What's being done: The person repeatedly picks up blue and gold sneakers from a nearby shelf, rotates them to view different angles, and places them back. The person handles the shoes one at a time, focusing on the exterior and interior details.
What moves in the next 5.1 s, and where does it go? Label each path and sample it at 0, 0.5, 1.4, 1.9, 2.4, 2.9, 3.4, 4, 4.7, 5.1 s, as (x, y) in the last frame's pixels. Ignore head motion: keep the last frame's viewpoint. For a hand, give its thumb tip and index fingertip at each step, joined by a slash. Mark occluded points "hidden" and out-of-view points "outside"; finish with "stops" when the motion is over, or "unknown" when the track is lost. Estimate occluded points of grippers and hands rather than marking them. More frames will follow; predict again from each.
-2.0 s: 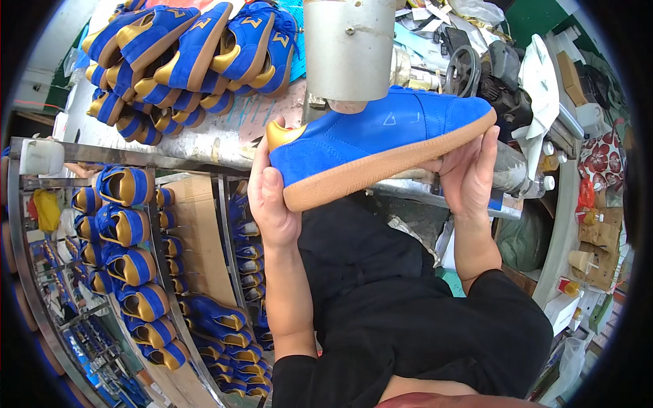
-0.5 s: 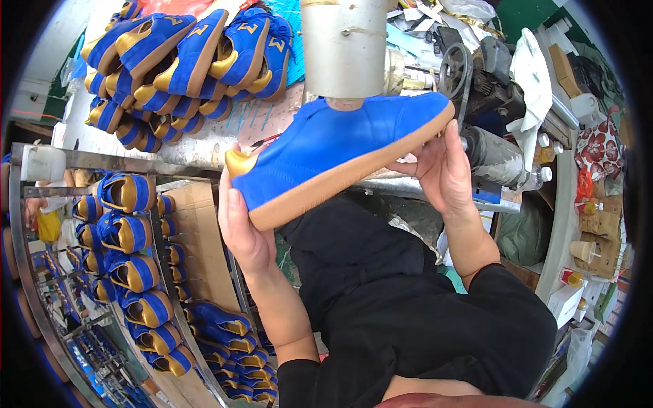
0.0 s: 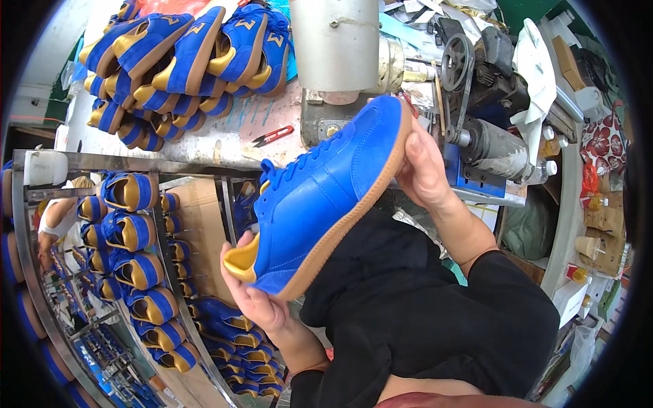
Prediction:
blue and gold sneaker: (324, 199) (337, 207) (329, 208) (351, 198) (304, 212) (270, 193) (267, 186) (282, 190) (298, 213) (307, 209)
left hand: (250, 290)/(225, 245) (323, 340)/(259, 284) (308, 337)/(247, 285) (275, 291)/(281, 244) (249, 318)/(216, 268) (184, 296)/(164, 244) (172, 283)/(168, 240) (192, 288)/(186, 243) (221, 333)/(197, 282) (222, 335)/(194, 281)
right hand: (411, 131)/(378, 103) (406, 88)/(360, 90) (400, 92)/(357, 95) (427, 172)/(375, 104) (388, 174)/(340, 117) (380, 160)/(340, 99) (371, 149)/(341, 95) (385, 142)/(349, 100) (390, 181)/(352, 114) (410, 173)/(367, 105)

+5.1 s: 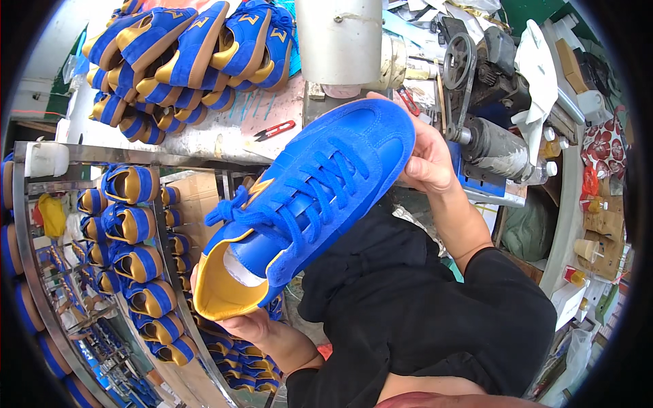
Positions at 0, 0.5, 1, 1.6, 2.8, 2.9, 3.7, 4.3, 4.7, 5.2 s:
blue and gold sneaker: (308, 202) (341, 184) (379, 216) (395, 202) (345, 206) (340, 204) (333, 147) (367, 137) (376, 134) (389, 153)
left hand: (220, 328)/(193, 273) (260, 298)/(223, 240) (399, 323)/(370, 324) (428, 311)/(404, 324) (316, 280)/(247, 236) (313, 281)/(243, 234) (233, 197)/(197, 139) (280, 174)/(241, 107) (289, 164)/(251, 96) (313, 196)/(270, 120)
right hand: (411, 169)/(370, 101) (451, 148)/(407, 95) (374, 88)/(340, 102) (364, 68)/(342, 84) (436, 120)/(397, 117) (436, 120)/(398, 118) (462, 125)/(416, 115) (501, 134)/(459, 112) (510, 144)/(471, 120) (512, 155)/(484, 124)

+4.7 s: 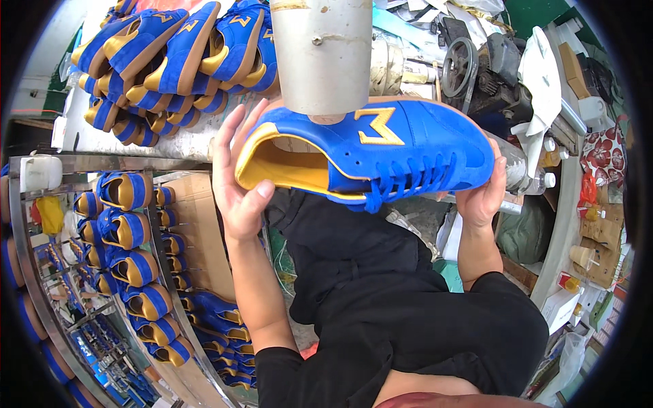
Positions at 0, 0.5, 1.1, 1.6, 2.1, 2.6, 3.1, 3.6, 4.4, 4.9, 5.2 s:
blue and gold sneaker: (367, 150) (381, 169) (360, 228) (361, 220) (342, 200) (341, 202) (341, 241) (320, 246) (314, 248) (379, 197) (408, 166)
left hand: (275, 183)/(238, 107) (300, 215)/(257, 134) (322, 255)/(315, 231) (312, 212)/(314, 218) (295, 154)/(299, 174) (299, 172)/(297, 188) (313, 252)/(307, 242) (283, 292)/(254, 254) (295, 297)/(258, 275) (317, 264)/(250, 186) (330, 220)/(271, 116)
right hand: (508, 160)/(469, 132) (510, 170)/(482, 136) (421, 152)/(401, 152) (436, 126)/(405, 133) (432, 104)/(397, 116) (426, 114)/(394, 126) (385, 177)/(371, 178) (377, 211)/(361, 184) (375, 179)/(357, 171) (495, 176)/(472, 151) (521, 181)/(500, 152)

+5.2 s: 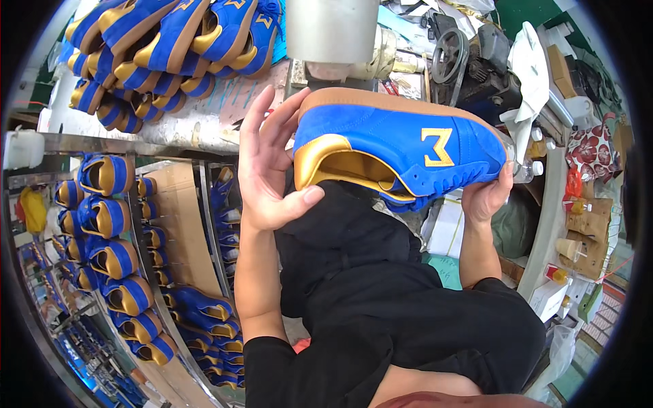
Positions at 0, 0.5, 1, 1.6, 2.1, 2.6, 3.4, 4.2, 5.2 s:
blue and gold sneaker: (400, 145) (393, 132) (327, 175) (139, 352) (93, 305) (95, 303) (93, 296) hidden hidden
blue and gold sneaker: hidden hidden hidden hidden hidden hidden (205, 291) (334, 207) (355, 146)
left hand: (324, 192)/(263, 87) (291, 149)/(277, 76) (238, 184)/(253, 171) (180, 378)/(171, 381) (96, 298)/(98, 310) (97, 303)/(92, 311) (219, 295)/(220, 294) (290, 280)/(260, 230) (244, 219)/(225, 155)
right hand: (512, 164)/(490, 137) (513, 147)/(481, 123) (431, 130)/(413, 156) (284, 204)/(283, 205) (289, 216)/(286, 213) (286, 210)/(284, 209) (303, 219)/(299, 217) (394, 164)/(373, 136) (463, 99)/(419, 86)

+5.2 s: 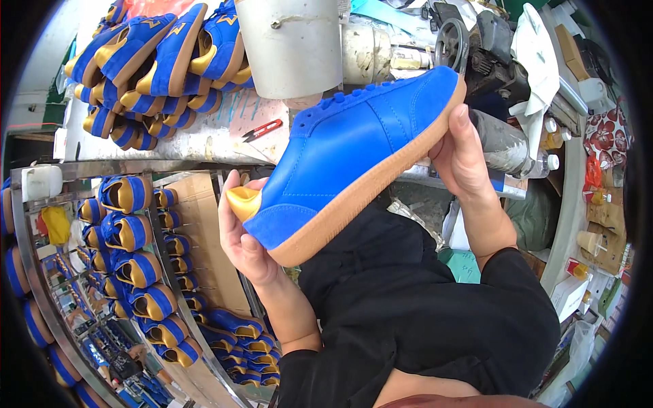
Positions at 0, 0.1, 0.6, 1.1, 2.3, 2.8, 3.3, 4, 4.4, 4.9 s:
blue and gold sneaker: (349, 161) (348, 165) (352, 157) (339, 187) (235, 196) (230, 194) (251, 201) (289, 224) (295, 231) (303, 269)
small gray cleaning pad: (403, 122) (403, 122) (403, 122) (403, 122) (403, 122) (403, 122) (403, 122) (403, 122) (402, 134) (400, 149)
left hand: (246, 239)/(230, 175) (248, 241)/(228, 180) (257, 226)/(226, 180) (272, 264)/(234, 230) (165, 309)/(140, 257) (147, 292)/(137, 249) (173, 294)/(148, 247) (256, 308)/(222, 280) (251, 350)/(218, 278) (245, 290)/(243, 261)
right hand: (460, 101)/(418, 88) (458, 112)/(418, 88) (453, 152)/(426, 89) (399, 195)/(372, 96) (364, 109)/(295, 97) (362, 124)/(292, 105) (375, 153)/(308, 106) (372, 151)/(322, 135) (366, 114)/(317, 119) (377, 151)/(379, 136)

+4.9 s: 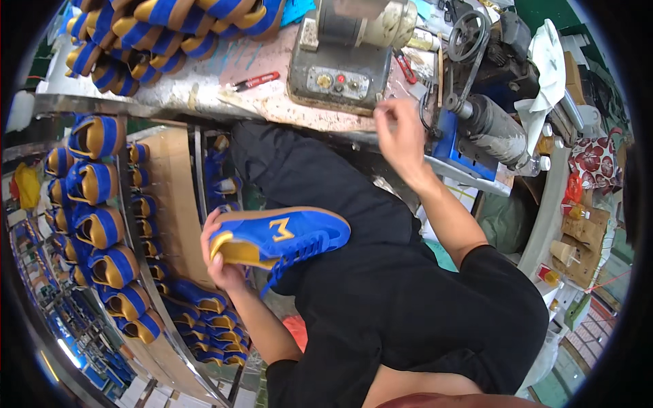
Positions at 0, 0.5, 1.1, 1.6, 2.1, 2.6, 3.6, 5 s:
blue and gold sneaker: (283, 237) (289, 213) (300, 211) (301, 211) (300, 210) (294, 219) (302, 203) (370, 148)
small gray cleaning pad: (401, 126) (392, 140) (354, 234) (360, 232) (351, 228) (369, 192) (384, 117) hidden
left hand: (216, 256)/(216, 223) (247, 200)/(242, 182) (261, 180)/(258, 166) (264, 179)/(261, 166) (261, 178)/(257, 165) (255, 198)/(249, 182) (231, 245)/(216, 198) (314, 146)/(312, 136)
right hand: (378, 117)/(381, 104) (387, 149)/(391, 139) (367, 233)/(357, 228) (372, 231)/(360, 226) (361, 231)/(355, 223) (377, 191)/(374, 186) (405, 169)/(379, 147) (456, 96)/(426, 89)

